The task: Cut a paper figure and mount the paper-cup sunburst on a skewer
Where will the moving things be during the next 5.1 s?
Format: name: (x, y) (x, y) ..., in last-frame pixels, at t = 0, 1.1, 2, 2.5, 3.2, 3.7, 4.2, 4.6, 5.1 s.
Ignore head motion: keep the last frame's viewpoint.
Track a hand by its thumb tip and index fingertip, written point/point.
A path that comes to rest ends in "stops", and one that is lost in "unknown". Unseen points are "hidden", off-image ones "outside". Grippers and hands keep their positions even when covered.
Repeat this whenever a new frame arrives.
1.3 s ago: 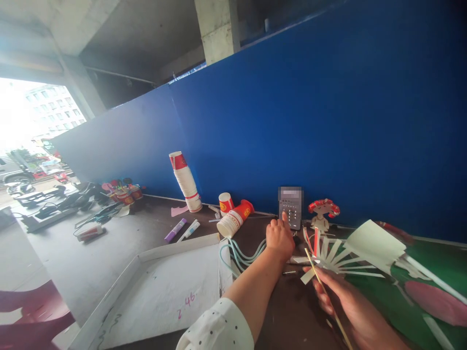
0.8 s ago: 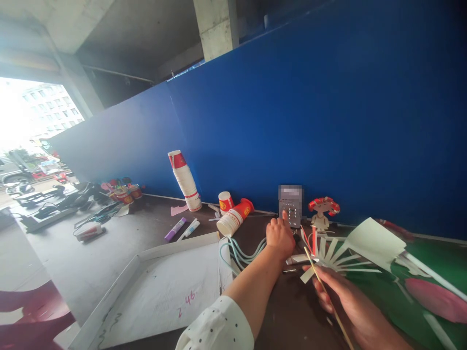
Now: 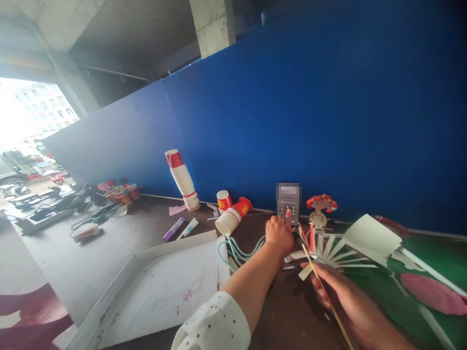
wooden skewer: (326, 297) (327, 299) (328, 298) (326, 296) (295, 310) (295, 320) stops
white paper-cup sunburst: (323, 262) (324, 261) (324, 261) (322, 260) (320, 276) (320, 271) (337, 286) (329, 282) (330, 285)
left hand: (288, 230)/(287, 210) (287, 230)/(291, 210) (287, 229)/(290, 218) (284, 227)/(285, 218) (273, 221)/(275, 218) (278, 228)/(277, 229) (304, 266)/(294, 242) (296, 270)/(287, 236) (294, 270)/(289, 236)
right hand: (311, 262)/(310, 270) (310, 263)/(312, 272) (311, 262)/(308, 271) (311, 262)/(307, 270) (297, 293)/(297, 306) (297, 258)/(289, 260) (327, 221)/(312, 214) (319, 226)/(302, 220) (310, 238)/(293, 223)

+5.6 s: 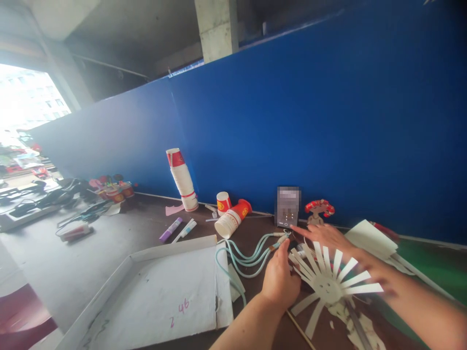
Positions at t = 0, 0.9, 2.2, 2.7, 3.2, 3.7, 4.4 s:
right hand: (309, 242)/(292, 226) (308, 242)/(291, 224) (301, 247)/(290, 223) (299, 226)/(283, 214) stops

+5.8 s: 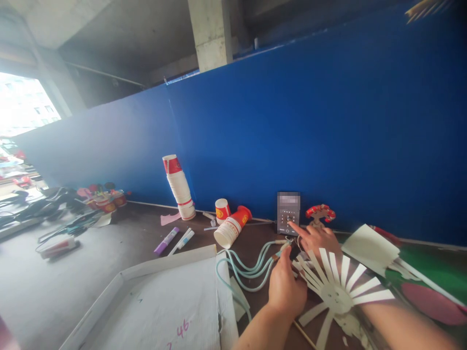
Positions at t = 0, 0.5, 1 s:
right hand: (304, 235)/(290, 222) (312, 236)/(292, 221) (313, 237)/(294, 220)

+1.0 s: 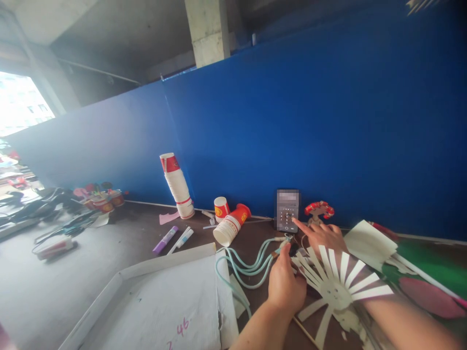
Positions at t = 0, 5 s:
white paper-cup sunburst: (336, 294) (311, 267)
left hand: (300, 275)/(289, 244) (316, 276)/(307, 257)
right hand: (312, 233)/(293, 218) outside

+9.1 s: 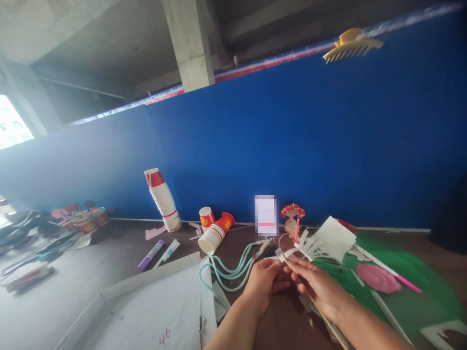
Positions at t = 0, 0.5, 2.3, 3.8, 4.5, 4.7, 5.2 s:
wooden skewer: (315, 302) (321, 316) (331, 317) (334, 328) (329, 326) (331, 331) (332, 333)
white paper-cup sunburst: (305, 252) (308, 260) (314, 257) (310, 264) stops
left hand: (283, 256)/(285, 264) (288, 260)/(285, 268) (290, 254)/(286, 259) (291, 265)/(290, 264) stops
right hand: (285, 263)/(285, 258) (286, 270)/(285, 264) (291, 262)/(287, 255) (291, 272)/(285, 262) (288, 275)/(286, 269) stops

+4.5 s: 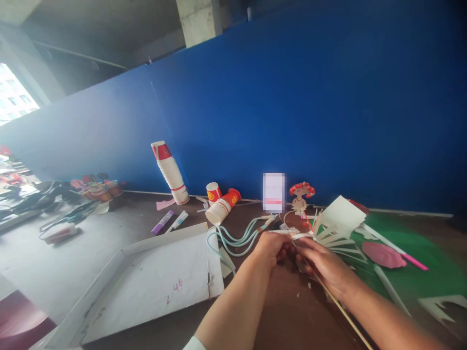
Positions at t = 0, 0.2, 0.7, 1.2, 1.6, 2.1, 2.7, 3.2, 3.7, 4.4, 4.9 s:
wooden skewer: (328, 291) (329, 294) (330, 297) (335, 298) (335, 295) (335, 295) (336, 296) hidden hidden (333, 281) (339, 288)

